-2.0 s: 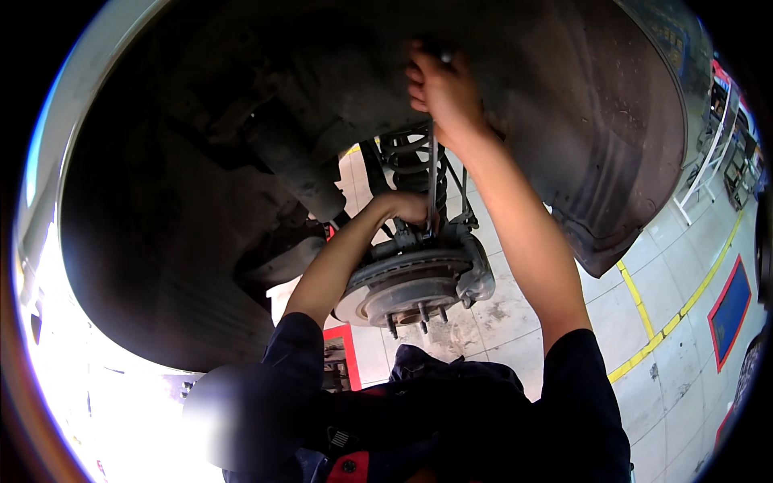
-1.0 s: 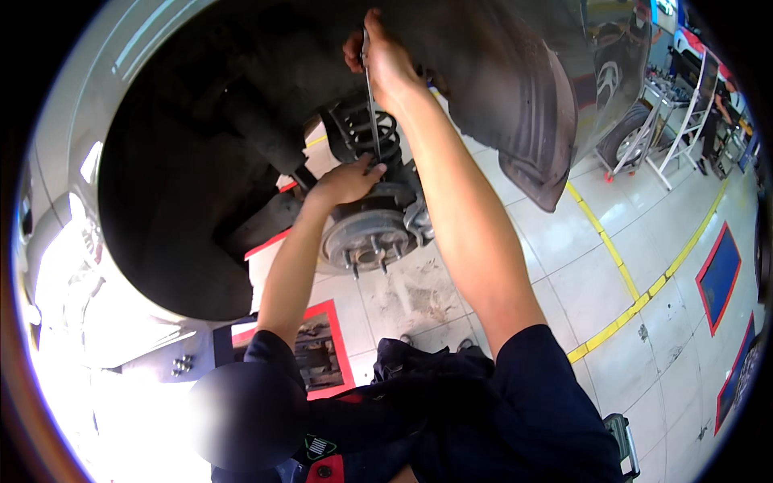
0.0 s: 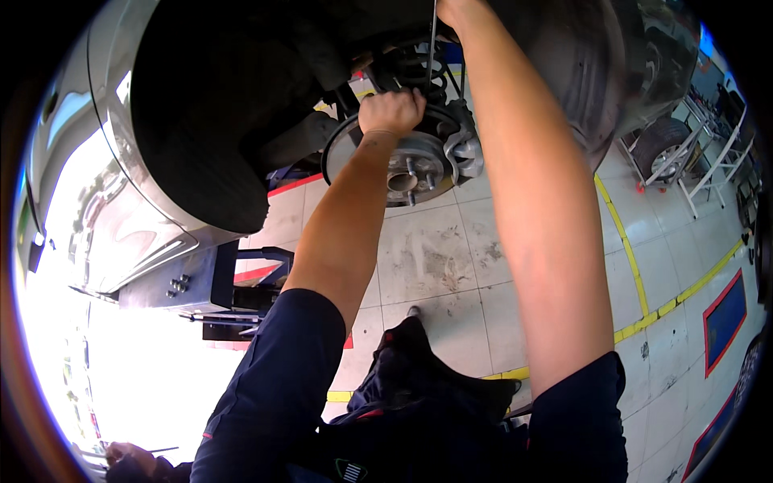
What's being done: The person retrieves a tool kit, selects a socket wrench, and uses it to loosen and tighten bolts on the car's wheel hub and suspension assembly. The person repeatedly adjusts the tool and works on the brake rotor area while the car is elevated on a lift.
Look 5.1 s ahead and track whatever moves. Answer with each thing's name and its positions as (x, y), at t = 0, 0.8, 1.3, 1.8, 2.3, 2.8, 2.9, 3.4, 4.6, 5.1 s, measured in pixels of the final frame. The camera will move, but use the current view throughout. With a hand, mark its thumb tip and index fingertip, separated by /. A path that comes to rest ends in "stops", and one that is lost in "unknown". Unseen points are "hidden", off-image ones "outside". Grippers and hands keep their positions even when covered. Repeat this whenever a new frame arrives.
long silver flex-head ratchet wrench: (434, 36) (435, 51) (452, 99) (450, 78) (442, 63) (441, 46) (455, 38) (420, 35) (421, 39) (418, 27)
left hand: (410, 93)/(397, 109) (409, 86)/(397, 92) (412, 85)/(399, 95) (394, 87)/(398, 85) (422, 125)/(429, 122) (423, 126)/(430, 121) (426, 126)/(431, 121) (412, 117)/(423, 119) stops
right hand: outside outside outside/(514, 30) (533, 67)/(512, 61) (522, 41)/(502, 55) (464, 42)/(458, 57) (498, 19)/(488, 33) outside outside outside

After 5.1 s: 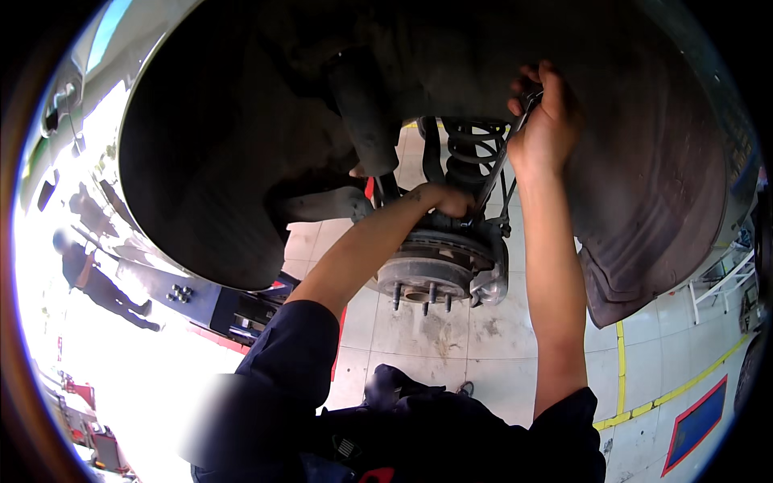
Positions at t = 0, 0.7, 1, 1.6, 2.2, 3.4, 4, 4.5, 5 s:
long silver flex-head ratchet wrench: (501, 157) (501, 170) (502, 176) (510, 177) (517, 182) (507, 173) (494, 163) (492, 158) (511, 161)
left hand: (458, 217)/(470, 219) (465, 232)/(468, 222) (464, 234)/(462, 225) (463, 233)/(463, 222) (463, 233)/(465, 223) (462, 228)/(456, 224) (462, 234)/(465, 224) (454, 216)/(470, 226) (460, 214)/(471, 219)
right hand: (548, 66)/(537, 65) (509, 67)/(507, 77) (500, 103)/(494, 96) (521, 113)/(520, 114) (532, 125)/(530, 127) (510, 108)/(507, 108) (488, 77)/(485, 80) (487, 75)/(483, 82) (543, 66)/(519, 83)

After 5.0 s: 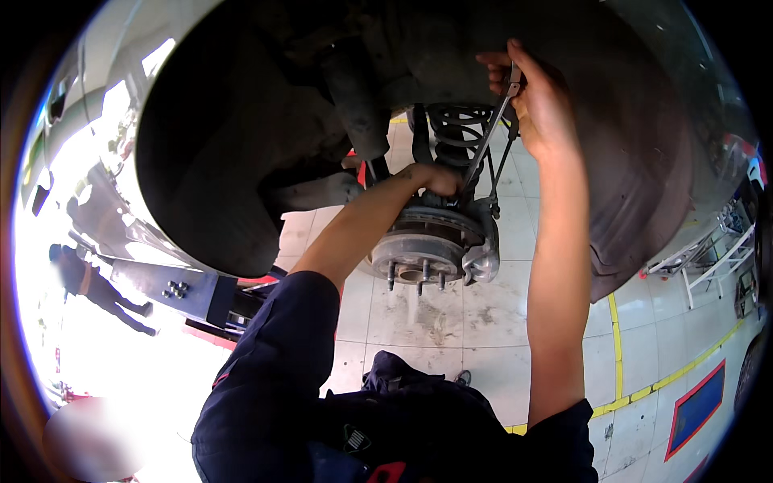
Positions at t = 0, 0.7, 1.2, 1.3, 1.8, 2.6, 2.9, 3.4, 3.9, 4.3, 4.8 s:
long silver flex-head ratchet wrench: (488, 133) (486, 148) (480, 155) (483, 157) (486, 181) (487, 228) (495, 215) (520, 175) (481, 129) (465, 126) (479, 139)
left hand: (446, 197)/(457, 202) (455, 192)/(443, 201) (450, 192)/(438, 200) (451, 193)/(441, 199) (450, 193)/(439, 200) (450, 190)/(435, 196) (447, 194)/(448, 186) (450, 210)/(447, 198) (442, 216)/(454, 198) (442, 217)/(448, 200) (447, 209)/(447, 199)
right hand: (512, 46)/(492, 63) (530, 52)/(518, 66) (527, 61)/(511, 69) (531, 64)/(515, 72) (556, 112)/(537, 106) (575, 260)/(565, 219) (507, 191)/(486, 208) (537, 134)/(524, 157) (479, 82)/(470, 97) (452, 81)/(450, 99) (469, 97)/(465, 121)

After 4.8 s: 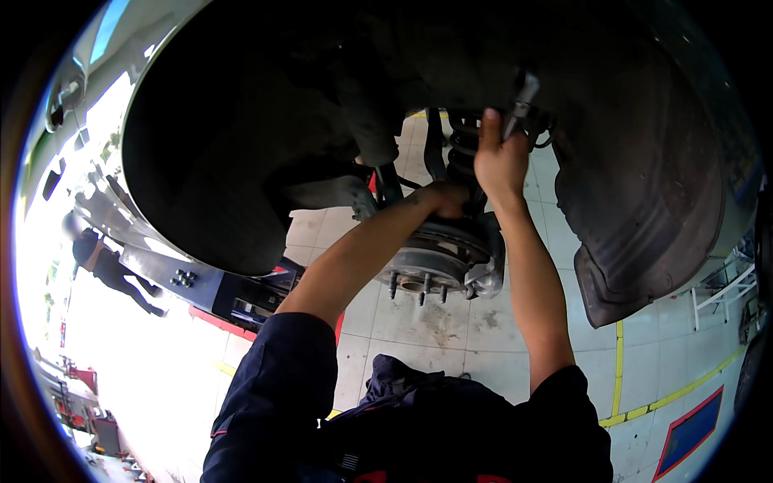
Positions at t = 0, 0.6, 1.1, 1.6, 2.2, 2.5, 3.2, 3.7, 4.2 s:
long silver flex-head ratchet wrench: (498, 157) (504, 150) (512, 224) (520, 247) (510, 252) (529, 237) (510, 146) (503, 142) (501, 142)
right hand: (490, 112)/(485, 136) (504, 112)/(498, 133) (518, 195)/(505, 211) (539, 241)/(519, 235) (516, 236)/(502, 236) (550, 229)/(529, 229) (510, 98)/(508, 116) (504, 90)/(500, 104) (527, 94)/(494, 108)

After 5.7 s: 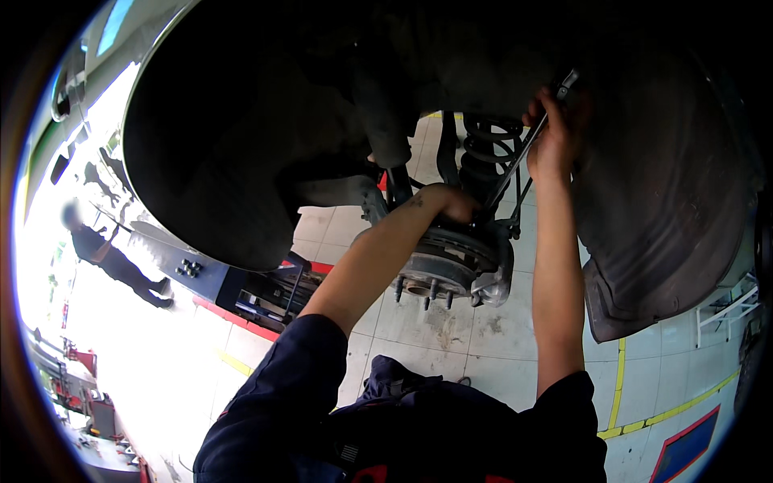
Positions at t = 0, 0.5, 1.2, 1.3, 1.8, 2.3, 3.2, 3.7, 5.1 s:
long silver flex-head ratchet wrench: (524, 149) (524, 146) (523, 153) (525, 154) (527, 161) (530, 260) (524, 290) (529, 281) (556, 230)
left hand: (467, 227)/(479, 216) (467, 213)/(478, 214) (376, 204)/(380, 202) (380, 204)/(383, 203) (382, 203)/(384, 205) (386, 203)/(387, 204) (465, 228)/(479, 224) (475, 224)/(484, 224) (486, 232)/(484, 220)
right hand: (544, 87)/(563, 79) (557, 73)/(558, 65) (589, 69)/(567, 79) (590, 73)/(568, 82) (607, 90)/(586, 104) (622, 324)/(576, 329) (589, 377)/(548, 367) (564, 323)/(570, 285) (596, 212)/(595, 203)

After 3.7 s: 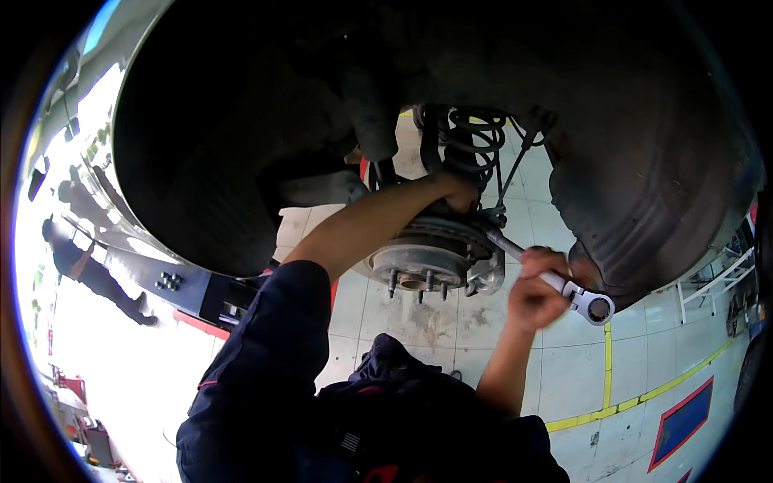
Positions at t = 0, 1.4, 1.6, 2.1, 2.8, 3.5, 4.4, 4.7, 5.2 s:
long silver flex-head ratchet wrench: (531, 262) (554, 211) (565, 205) (575, 207) (589, 219) (581, 221) (562, 188) (522, 151) (488, 131)
left hand: (460, 215)/(468, 216) (472, 222)/(469, 212) (476, 208)/(476, 190) (479, 206)/(481, 186) (471, 221)/(471, 213) (459, 221)/(457, 216) (458, 214)/(455, 208) (457, 210)/(472, 204) (456, 204)/(454, 204)
right hand: (570, 298)/(571, 262) (591, 191)/(588, 183) (610, 192)/(605, 185) (639, 202)/(632, 198) (640, 215)/(635, 210) (636, 208)/(627, 201) (614, 153)/(606, 154) (544, 92)/(541, 97) (494, 60)/(496, 66)

